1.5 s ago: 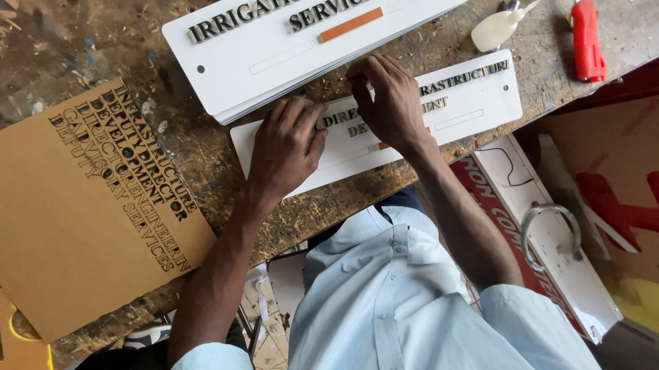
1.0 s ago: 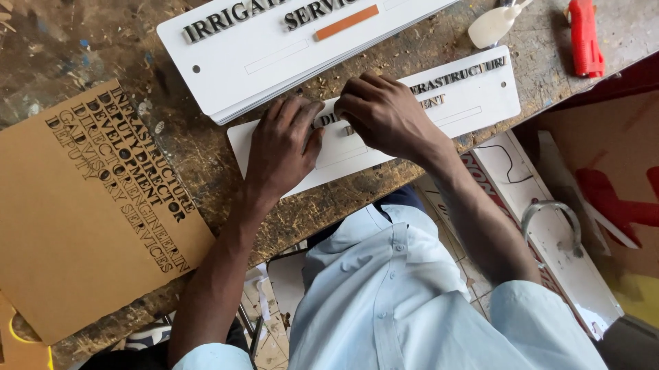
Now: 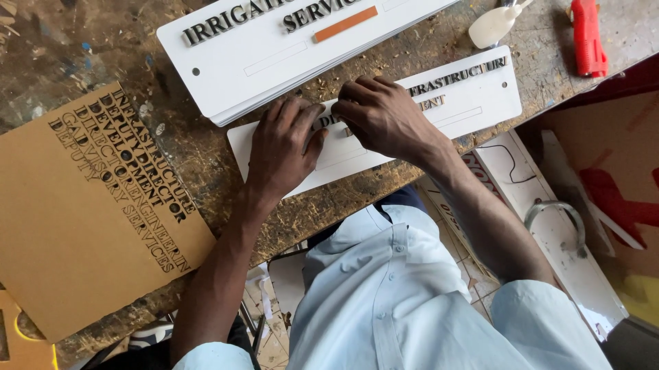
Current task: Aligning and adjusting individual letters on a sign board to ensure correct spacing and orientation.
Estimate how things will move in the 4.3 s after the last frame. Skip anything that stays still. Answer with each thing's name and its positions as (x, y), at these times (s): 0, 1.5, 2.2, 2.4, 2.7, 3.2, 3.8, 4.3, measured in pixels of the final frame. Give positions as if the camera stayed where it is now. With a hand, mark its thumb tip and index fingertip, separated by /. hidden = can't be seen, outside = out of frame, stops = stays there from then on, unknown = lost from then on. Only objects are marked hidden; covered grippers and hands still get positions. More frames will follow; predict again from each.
right hand: (337, 114)/(336, 115) (344, 114)/(343, 113) (354, 76)/(352, 79) (352, 71)/(345, 72) (353, 70)/(344, 74) (346, 72)/(343, 73) (351, 97)/(347, 96) (341, 113)/(337, 116)

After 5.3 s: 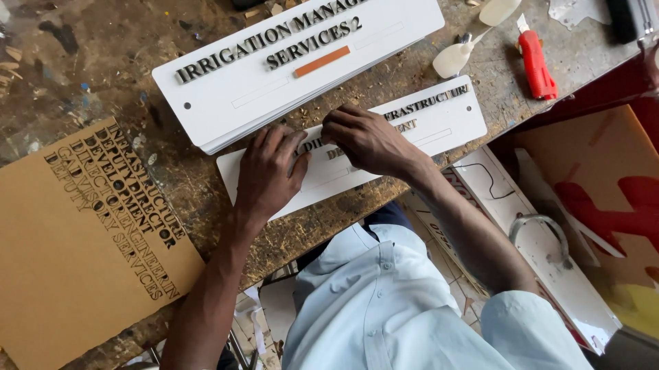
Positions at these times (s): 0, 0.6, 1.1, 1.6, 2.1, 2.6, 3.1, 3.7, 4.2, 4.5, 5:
left hand: (307, 154)/(304, 136) (306, 153)/(304, 135) (306, 153)/(304, 135) (306, 153)/(305, 135) (305, 153)/(303, 134) (306, 153)/(303, 134) (307, 154)/(302, 133) (306, 153)/(306, 133) (285, 138)/(293, 121) (320, 163)/(310, 124) (317, 165)/(318, 127)
right hand: (328, 139)/(323, 139) (323, 137)/(324, 136) (325, 137)/(329, 134) (339, 130)/(338, 127) (326, 102)/(327, 103) (333, 100)/(328, 104) (337, 117)/(315, 116) (359, 117)/(351, 112) (374, 158)/(368, 157) (369, 171)/(365, 166) (368, 168)/(363, 164)

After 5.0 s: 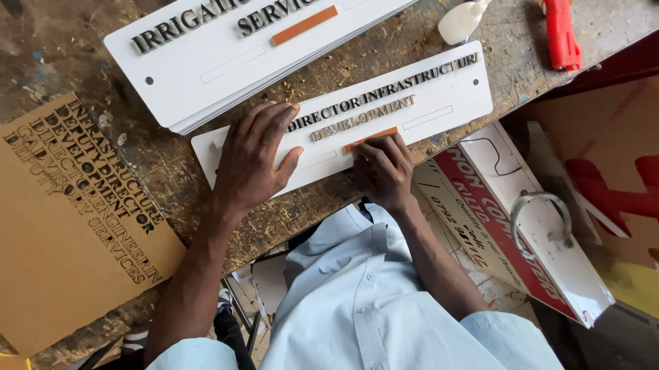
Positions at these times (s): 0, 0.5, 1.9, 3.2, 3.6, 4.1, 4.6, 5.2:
left hand: (299, 147)/(299, 107) (314, 143)/(305, 108) (315, 145)/(307, 111) (314, 144)/(301, 105) (314, 144)/(292, 99) (309, 144)/(297, 102) stops
right hand: (355, 152)/(350, 148) (331, 137)/(322, 139) (326, 138)/(326, 136) (318, 84)/(316, 88) (310, 80)/(307, 81) (318, 136)/(314, 138) (329, 136)/(324, 142) (328, 137)/(327, 144)

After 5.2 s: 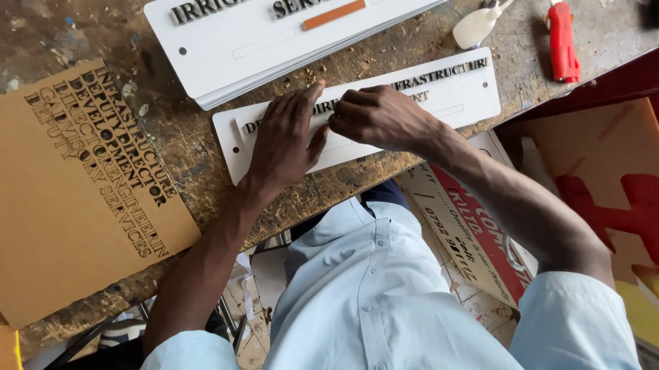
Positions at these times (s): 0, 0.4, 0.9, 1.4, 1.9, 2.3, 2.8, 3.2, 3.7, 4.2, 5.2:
right hand: (346, 122)/(345, 127) (345, 121)/(346, 128) (343, 121)/(343, 128) (339, 122)/(339, 124) (336, 121)/(338, 121) (335, 120)/(337, 120) (335, 121)/(336, 119) (334, 119)/(336, 116) (333, 117)/(334, 115) (337, 125)/(326, 121) (335, 72)/(332, 77)

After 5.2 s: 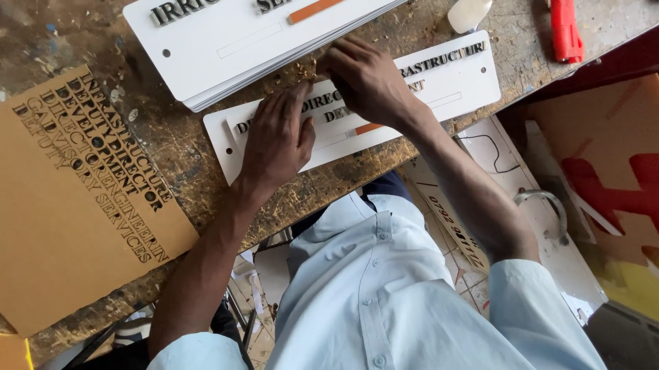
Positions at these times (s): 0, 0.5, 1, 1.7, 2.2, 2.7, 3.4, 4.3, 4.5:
left hand: (309, 117)/(310, 82) (311, 118)/(310, 83) (317, 119)/(315, 95) stops
right hand: (324, 66)/(321, 72) (328, 57)/(324, 59) (339, 113)/(334, 109) (336, 111)/(334, 109) (337, 111)/(333, 109) (338, 112)/(334, 108) (339, 106)/(341, 106) (343, 85)/(346, 84) (339, 63)/(342, 66)

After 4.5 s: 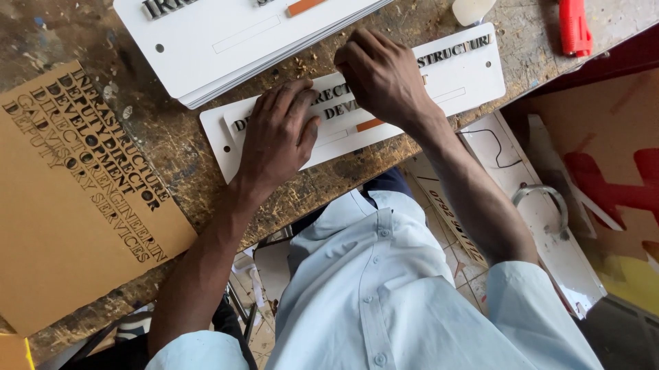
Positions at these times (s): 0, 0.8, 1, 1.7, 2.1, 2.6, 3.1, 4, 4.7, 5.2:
right hand: (339, 58)/(342, 61) (347, 69)/(339, 83) (340, 105)/(336, 101) (346, 110)/(337, 105) (351, 105)/(344, 100) (338, 104)/(341, 100) (340, 96)/(347, 96) (353, 40)/(341, 48) (346, 103)/(337, 104) (346, 109)/(339, 106)

